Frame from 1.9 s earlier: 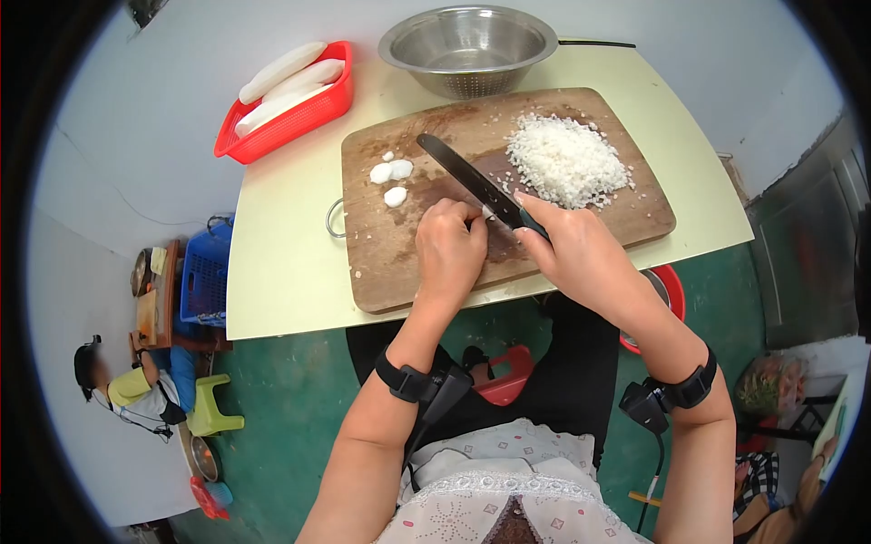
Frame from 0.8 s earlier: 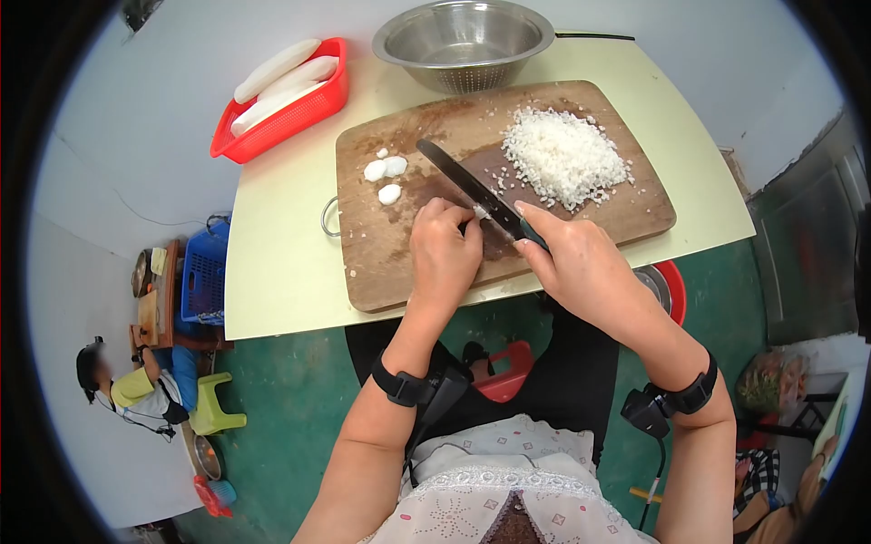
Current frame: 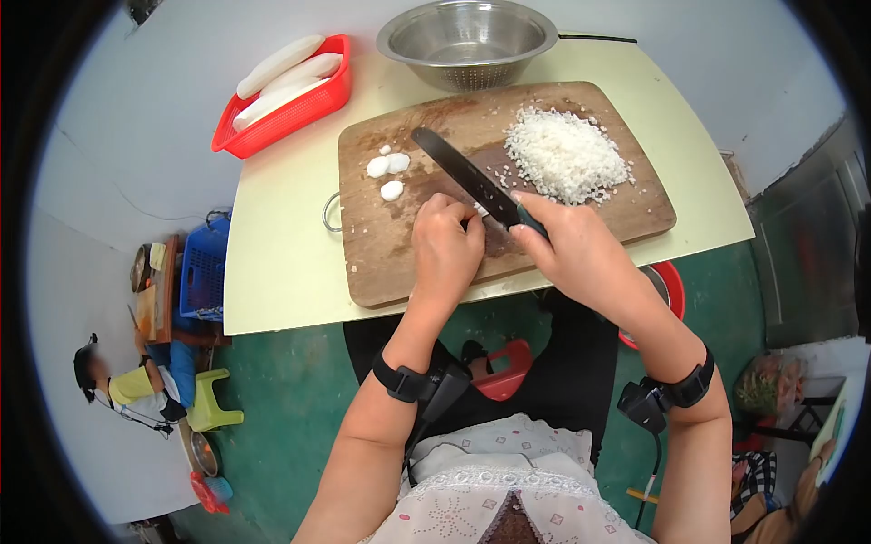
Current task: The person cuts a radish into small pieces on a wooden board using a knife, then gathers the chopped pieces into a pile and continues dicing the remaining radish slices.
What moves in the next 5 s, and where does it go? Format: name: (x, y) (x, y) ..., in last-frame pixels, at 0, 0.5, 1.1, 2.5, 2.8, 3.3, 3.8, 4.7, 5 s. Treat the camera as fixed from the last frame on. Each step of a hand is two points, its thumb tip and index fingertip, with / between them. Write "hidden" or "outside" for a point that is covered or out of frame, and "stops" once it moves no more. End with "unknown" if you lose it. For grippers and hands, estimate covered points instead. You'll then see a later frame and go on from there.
black kitchen knife: (478, 186) (477, 190) (478, 179) (472, 201) (465, 189) (474, 189) (472, 172) (468, 197) (468, 201)
right hand: (519, 230)/(520, 209) (522, 241)/(523, 207) (511, 211)/(515, 193) (515, 250)/(519, 218) (497, 220)/(500, 202) (513, 229)/(519, 208) (508, 215)/(512, 194) (508, 239)/(515, 213) (508, 244)/(514, 216)

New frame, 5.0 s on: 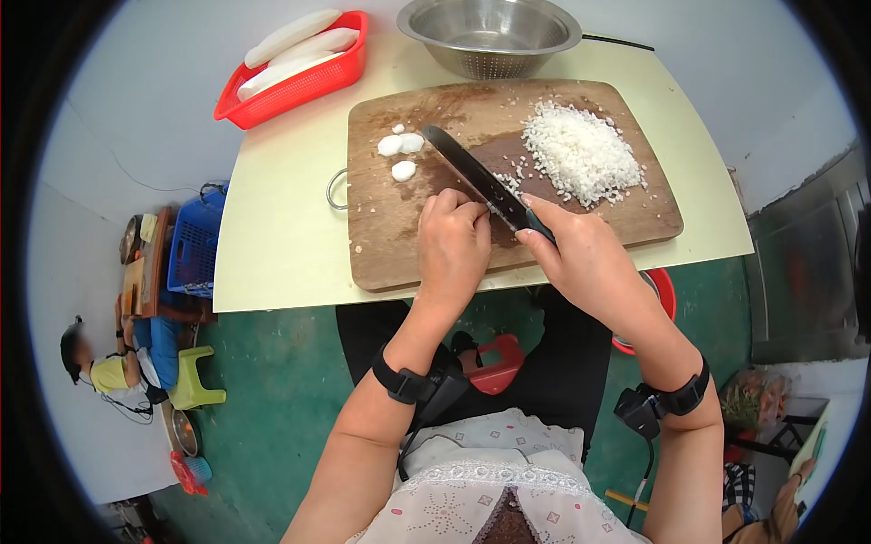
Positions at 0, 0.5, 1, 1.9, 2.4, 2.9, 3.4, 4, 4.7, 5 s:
black kitchen knife: (489, 188) (499, 172) (485, 183) (588, 135) (636, 143) (648, 140) (637, 149) (641, 142) (598, 205) (597, 195)
pile of diced white radish: (581, 151) (581, 151) (581, 151) (581, 151) (581, 151) (581, 151) (581, 151) (581, 151) (597, 151) (600, 150)
left hand: (481, 214)/(482, 208) (479, 212)/(478, 207) (477, 214)/(478, 208) (453, 207)/(448, 185) (549, 190)/(588, 142) (542, 187)/(570, 148) (543, 181)/(565, 124) (538, 160)/(555, 128) (577, 175)/(580, 130) (592, 151)/(590, 114)
right hand: (527, 235)/(533, 208) (531, 213)/(544, 207) (518, 228)/(527, 212) (601, 155)/(599, 171) (646, 163)/(640, 173) (647, 171)/(638, 172) (635, 194)/(629, 190) (642, 204)/(644, 171) (631, 238)/(621, 215) (635, 234)/(622, 207)

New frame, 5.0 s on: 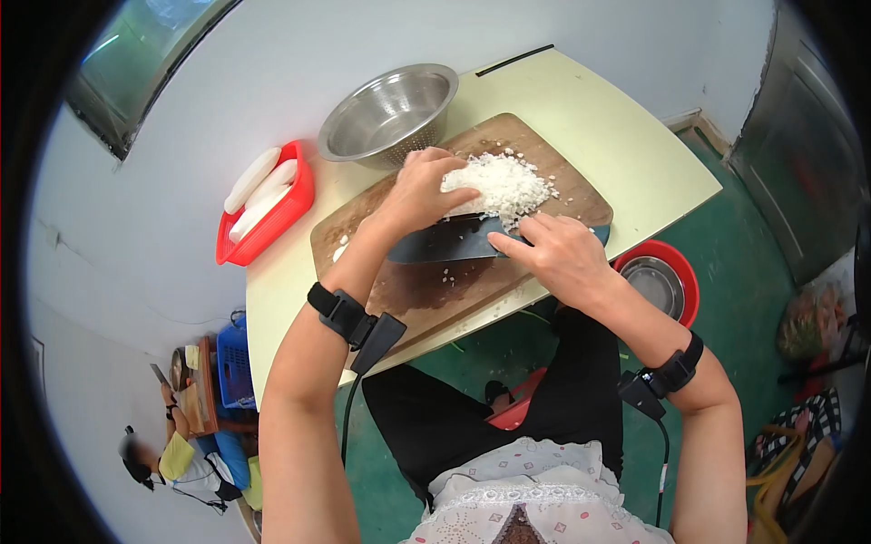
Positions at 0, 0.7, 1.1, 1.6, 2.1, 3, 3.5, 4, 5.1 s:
black kitchen knife: (474, 238) (470, 239) (481, 240) (496, 244) (507, 231) (439, 252) (444, 250) (419, 244) (411, 246)
thin white radish slice: (338, 257) (338, 257) (338, 257) (338, 257) (338, 257) (334, 268) (333, 264) (408, 266) (408, 256)
left hand: (473, 198)/(464, 164) (458, 198)/(453, 165) (448, 204)/(441, 175) (442, 218)/(433, 201) (389, 204)/(393, 191) (341, 256)/(338, 249) (332, 253)/(329, 242) (409, 266)/(405, 259) (419, 268)/(415, 261)
right hand: (528, 252)/(501, 237) (527, 252)/(499, 235) (543, 255)/(519, 237) (564, 261)/(534, 243) (577, 271)/(563, 244) (475, 289)/(478, 277) (474, 286)/(479, 274) (466, 268)/(476, 257) (452, 262)/(462, 252)

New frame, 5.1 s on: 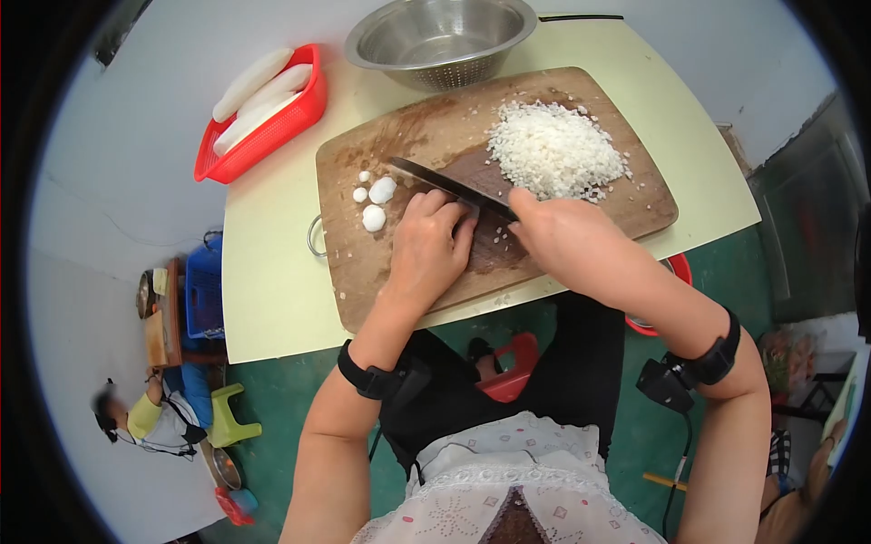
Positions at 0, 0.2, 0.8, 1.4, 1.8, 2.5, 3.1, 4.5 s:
right hand: (521, 227)/(535, 217) (525, 222)/(542, 211) (520, 236)/(539, 226) (533, 234)/(548, 226) (532, 237)/(546, 229) (528, 238)/(543, 226) (531, 232)/(548, 216) (534, 239)/(554, 228)

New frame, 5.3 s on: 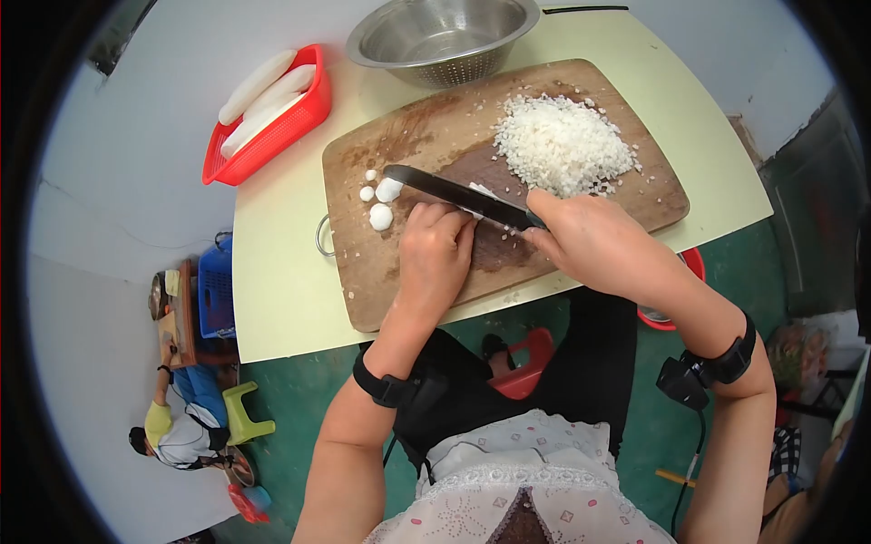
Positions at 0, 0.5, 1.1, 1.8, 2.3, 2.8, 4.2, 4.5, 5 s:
black kitchen knife: (476, 203) (461, 203) (474, 207) (486, 187) (499, 169) (498, 244) (580, 178) (557, 192) (564, 185)
left hand: (470, 222)/(470, 217) (469, 222)/(471, 218) (468, 224)/(469, 221) (468, 225)/(465, 221) (467, 211)/(462, 208) (464, 213)/(461, 192) (504, 211)/(502, 194) (501, 208)/(497, 197) (506, 213)/(493, 187)
right hand: (533, 236)/(554, 222) (518, 233)/(532, 221) (536, 238)/(550, 228) (536, 224)/(558, 210) (553, 221)/(576, 209) (565, 256)/(567, 255) (618, 235)/(623, 244) (599, 245)/(607, 254) (602, 242)/(606, 241)

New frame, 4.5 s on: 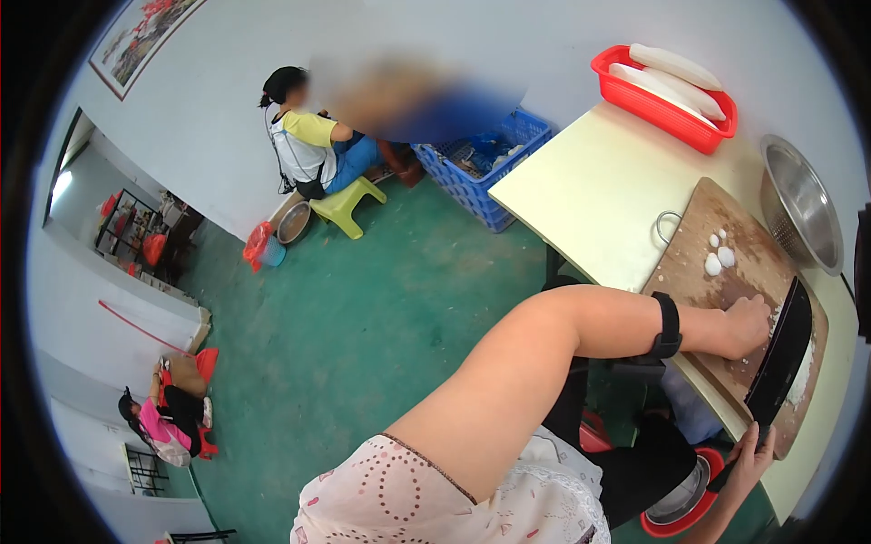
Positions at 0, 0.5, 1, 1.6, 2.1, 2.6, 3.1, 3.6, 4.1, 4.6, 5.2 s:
black kitchen knife: (774, 374) (784, 375) (776, 366) (775, 366) (773, 358) (772, 360) (773, 368) (775, 369) (776, 363) (773, 356) (775, 333)
right hand: (758, 422)/(752, 431) (766, 422)/(763, 425) (768, 416)/(774, 404) (767, 412)/(770, 412) (762, 404)/(764, 408) (761, 409)/(765, 411) (765, 415)/(767, 418) (764, 415)/(765, 419) (764, 412)/(769, 413) (760, 411)/(770, 405) (762, 397)/(788, 349)

